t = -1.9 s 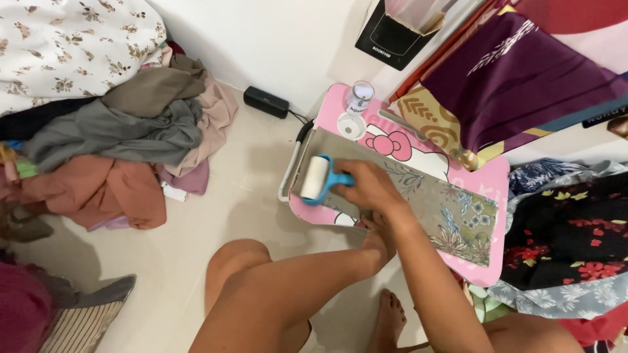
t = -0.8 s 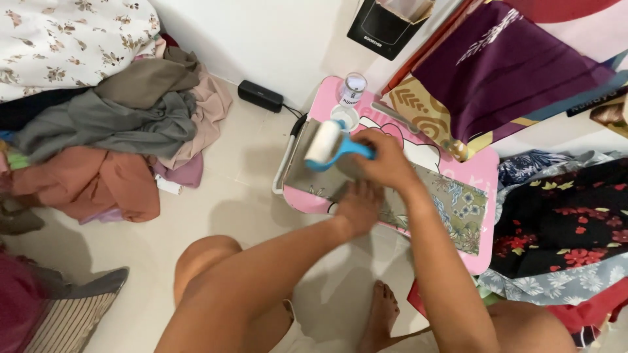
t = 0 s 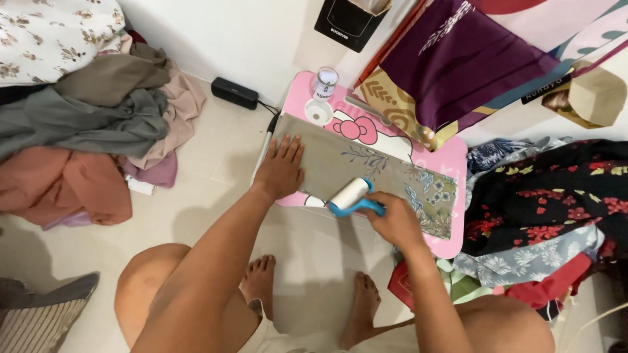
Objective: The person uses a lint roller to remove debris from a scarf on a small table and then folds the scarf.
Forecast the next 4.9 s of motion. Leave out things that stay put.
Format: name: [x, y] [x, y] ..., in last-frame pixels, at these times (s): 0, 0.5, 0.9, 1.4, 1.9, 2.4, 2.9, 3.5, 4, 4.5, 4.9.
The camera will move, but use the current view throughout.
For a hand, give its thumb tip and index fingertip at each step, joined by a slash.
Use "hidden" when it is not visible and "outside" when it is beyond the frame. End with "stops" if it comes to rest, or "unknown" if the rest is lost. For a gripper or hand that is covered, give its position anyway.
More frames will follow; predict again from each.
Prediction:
blue lint roller: [355, 199] [375, 192] [419, 208] [435, 226] [402, 165] [474, 182] [425, 196] [457, 193] [475, 197] [433, 202] [459, 222]
left hand: [302, 170]/[300, 147] [326, 178]/[321, 151] [326, 182]/[336, 154] [334, 164]/[338, 161] [327, 173]/[345, 147] [331, 170]/[349, 146] [322, 179]/[347, 144] [320, 183]/[345, 145] stops
right hand: [369, 212]/[365, 198] [386, 209]/[384, 195] [438, 219]/[432, 206] [445, 243]/[441, 231] [416, 168]/[407, 159] [489, 188]/[482, 178] [438, 210]/[431, 196] [470, 203]/[466, 191] [486, 205]/[483, 193] [443, 214]/[441, 200] [473, 234]/[472, 223]

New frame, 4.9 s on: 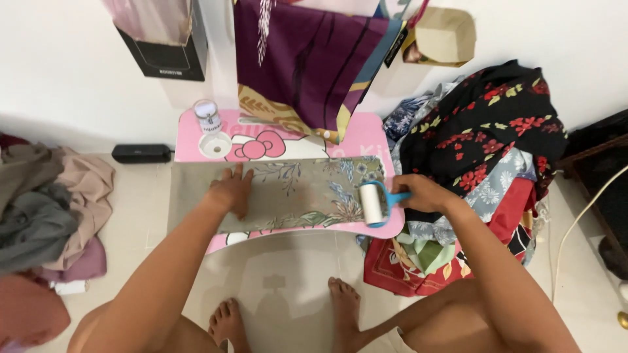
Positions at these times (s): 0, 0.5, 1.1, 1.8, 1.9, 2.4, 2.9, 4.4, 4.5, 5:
blue lint roller: [379, 202] [409, 106] [453, 45] [434, 56] [436, 57] [448, 59] stops
olive floral scarf: [280, 195] [280, 195] [280, 195] [280, 195] [280, 195] [280, 195] [295, 192] [289, 186] [294, 186] [320, 183]
left hand: [239, 220]/[248, 171] [231, 219]/[241, 174] [228, 218]/[243, 172] [233, 224]/[243, 176] [237, 223]/[245, 176] [212, 188]/[189, 172] [198, 210]/[184, 211] [216, 166]/[212, 154] [228, 158]/[225, 145] [334, 154]/[328, 143]
right hand: [400, 207]/[396, 196] [429, 129]/[435, 108] [441, 79]/[458, 58] [431, 84]/[448, 63] [432, 84]/[449, 66] [461, 122]/[458, 114] [422, 123]/[413, 111] [269, 153]/[269, 145] [277, 152]/[273, 143] [351, 148]/[322, 144]

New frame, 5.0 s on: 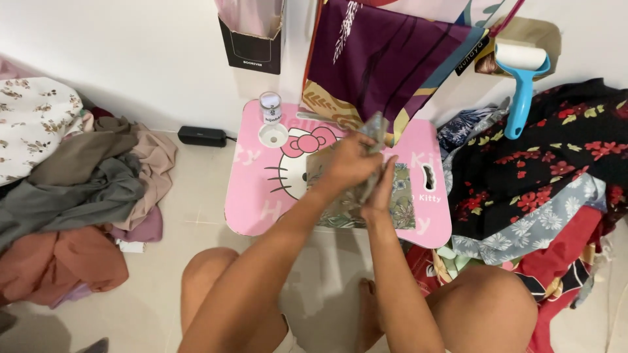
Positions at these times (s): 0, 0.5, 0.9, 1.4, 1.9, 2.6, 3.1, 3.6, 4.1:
left hand: [382, 160]/[376, 148] [380, 193]/[377, 180] [365, 262]/[371, 250] [349, 267]/[374, 248] [343, 222]/[354, 203] [309, 216]/[321, 195] [316, 220]/[323, 200] [345, 240]/[341, 217] [322, 184]/[317, 161]
right hand: [399, 156]/[369, 148] [409, 176]/[392, 176] [386, 180]/[389, 181] [404, 188]/[409, 181] [401, 191]/[402, 175] [397, 190]/[398, 178] [364, 187]/[375, 169] [349, 190]/[352, 165] [336, 193]/[352, 169]

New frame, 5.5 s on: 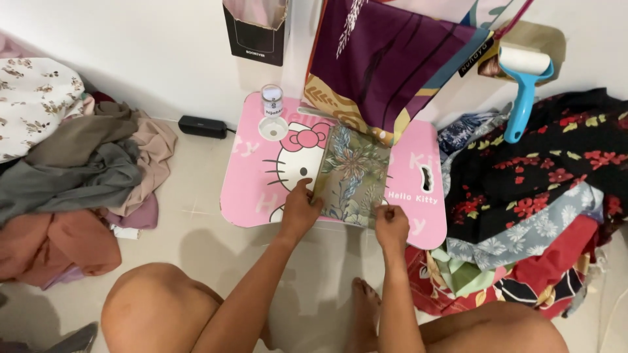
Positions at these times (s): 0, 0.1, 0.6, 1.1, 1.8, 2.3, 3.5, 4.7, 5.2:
left hand: [321, 200]/[310, 182] [321, 200]/[311, 182] [318, 214]/[313, 194] [342, 231]/[351, 206] [360, 224]/[348, 203] [344, 209]/[337, 181] [343, 183]/[326, 156] [344, 184]/[334, 159] [343, 183]/[336, 162]
right hand: [379, 208]/[382, 210] [376, 214]/[380, 216] [373, 219]/[382, 211] [355, 201]/[352, 188] [349, 169]/[354, 153] [349, 183]/[356, 163] [358, 155]/[369, 152] [352, 146]/[351, 124] [349, 140]/[353, 139]

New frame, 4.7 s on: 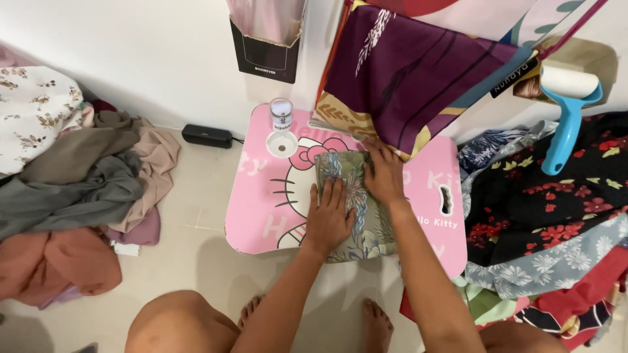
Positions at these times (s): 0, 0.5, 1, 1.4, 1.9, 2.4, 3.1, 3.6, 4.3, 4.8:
olive floral scarf: [355, 205] [355, 205] [355, 205] [355, 205] [355, 205] [355, 205] [355, 205] [348, 203] [363, 190] [356, 189]
left hand: [355, 208]/[345, 182] [354, 207]/[346, 185] [354, 207]/[345, 185] [353, 207]/[346, 184] [352, 206]/[345, 182] [349, 209]/[327, 176] [347, 215]/[331, 181] [350, 213]/[322, 178] [348, 180]/[331, 156] [330, 177]/[301, 150]
right hand: [363, 166]/[362, 144] [361, 161]/[365, 160] [363, 165]/[359, 159] [363, 161]/[361, 153] [355, 161]/[354, 155] [349, 194]/[358, 175] [342, 194]/[342, 176] [352, 200]/[366, 178] [363, 272]/[353, 232] [394, 266]/[366, 228]

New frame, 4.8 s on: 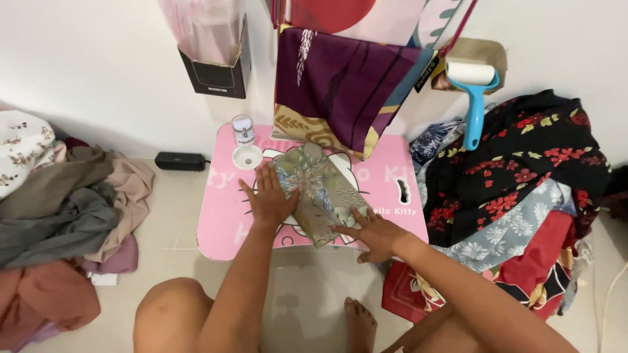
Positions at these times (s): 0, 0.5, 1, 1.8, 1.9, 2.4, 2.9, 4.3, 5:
blue lint roller: [474, 90] [444, 101] [449, 96] [349, 194] [334, 217] [299, 201] [291, 182] [345, 199] [315, 164]
olive floral scarf: [322, 194] [301, 198] [301, 198] [310, 198] [307, 197] [310, 196] [306, 200] [310, 203] [310, 203]
left hand: [299, 187]/[269, 166] [329, 259]/[322, 223] [316, 291]/[316, 242] [329, 248]/[331, 261] [326, 245]/[327, 256] [325, 250]/[328, 256] [325, 251]/[326, 259] [353, 273]/[362, 241] [348, 272]/[354, 239]
right hand: [364, 260]/[335, 228] [439, 131]/[454, 115] [439, 123]/[465, 106] [374, 218]/[362, 190] [353, 236]/[341, 215] [315, 215]/[306, 200] [308, 195]/[298, 178] [361, 209]/[356, 193] [329, 177]/[322, 158]

